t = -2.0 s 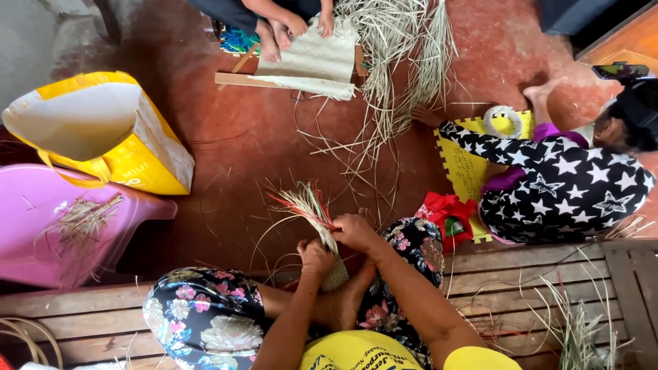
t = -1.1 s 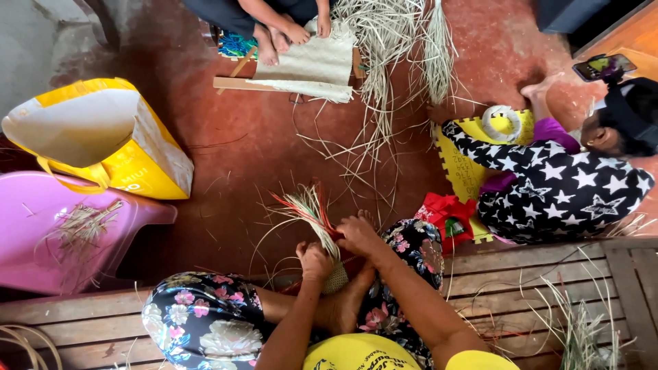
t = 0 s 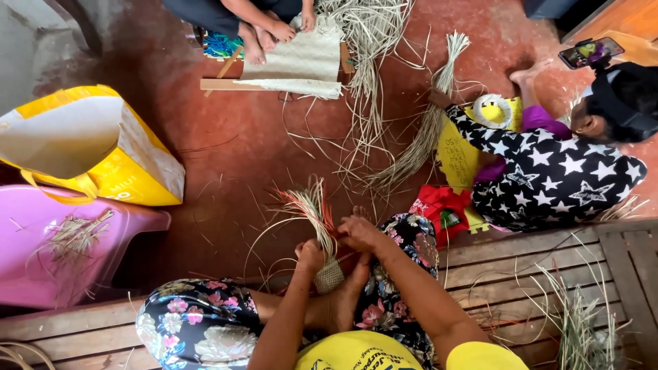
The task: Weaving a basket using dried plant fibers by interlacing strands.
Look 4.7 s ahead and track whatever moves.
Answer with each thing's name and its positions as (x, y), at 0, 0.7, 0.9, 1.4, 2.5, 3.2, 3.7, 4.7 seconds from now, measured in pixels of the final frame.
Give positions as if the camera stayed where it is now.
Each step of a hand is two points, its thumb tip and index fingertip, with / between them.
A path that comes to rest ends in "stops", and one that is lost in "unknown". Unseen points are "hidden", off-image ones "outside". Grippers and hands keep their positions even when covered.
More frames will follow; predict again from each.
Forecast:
left hand: (329, 246)/(324, 249) (329, 247)/(324, 248) (329, 249)/(326, 248) (326, 245)/(323, 244) (318, 257)/(320, 253) (319, 249)/(323, 250) (330, 241)/(331, 242) (329, 252)/(327, 251)

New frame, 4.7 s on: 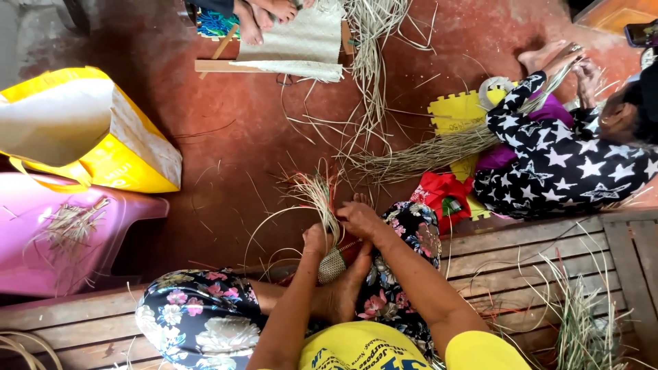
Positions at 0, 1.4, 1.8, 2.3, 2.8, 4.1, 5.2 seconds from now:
left hand: (326, 239)/(323, 238) (328, 228)/(329, 229) (332, 235)/(330, 237) (331, 229)/(326, 232) (328, 229)/(326, 228) (322, 217)/(320, 213) (327, 171)/(313, 146)
right hand: (339, 223)/(334, 216) (338, 229)/(341, 226) (334, 220)/(334, 218) (345, 230)/(341, 224) (308, 215)/(306, 209) (335, 248)/(331, 247) (350, 260)/(345, 251)

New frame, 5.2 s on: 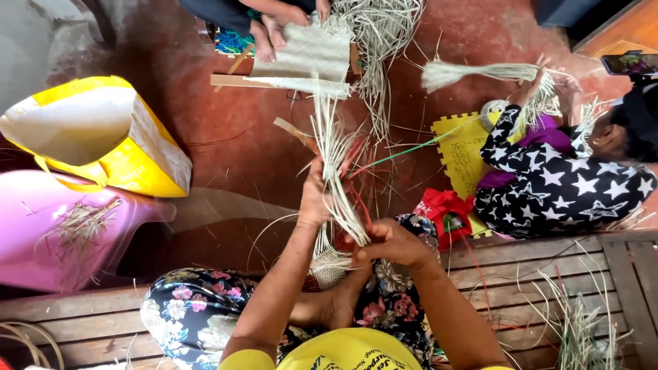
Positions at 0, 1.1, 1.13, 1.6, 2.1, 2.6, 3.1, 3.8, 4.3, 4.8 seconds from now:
partly woven basket with straw and red strands: (331, 242) (326, 255) (327, 255) (329, 263) (333, 265) (327, 263) (332, 265) (324, 261) (332, 263) (331, 261)
left hand: (340, 180)/(327, 157) (279, 154)/(285, 140) (269, 148)/(272, 138) (192, 119)/(200, 132) (282, 232)/(280, 231) (308, 256)/(303, 253) (313, 242)/(312, 232) (358, 265)/(357, 253) (350, 250)/(353, 238) (344, 239)/(340, 237)
right hand: (359, 262)/(354, 253) (436, 287)/(424, 309) (438, 288)/(428, 310) (486, 339)/(482, 321) (447, 347)/(439, 352) (344, 227)/(345, 222) (343, 229)/(345, 231) (368, 202)/(365, 204) (389, 188)/(405, 178) (342, 227)/(351, 216)

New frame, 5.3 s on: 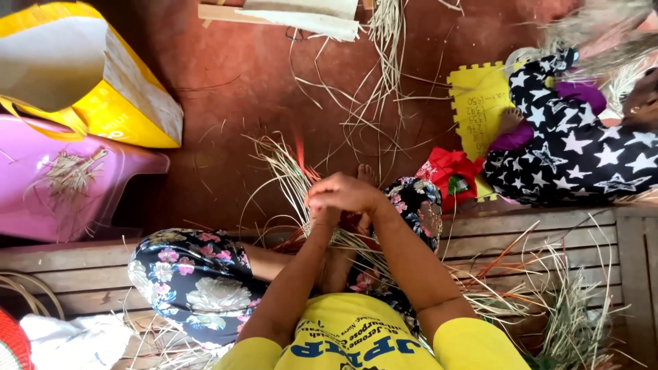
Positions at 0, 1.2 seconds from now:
right hand: (315, 203)/(310, 200) (311, 186)/(305, 191)

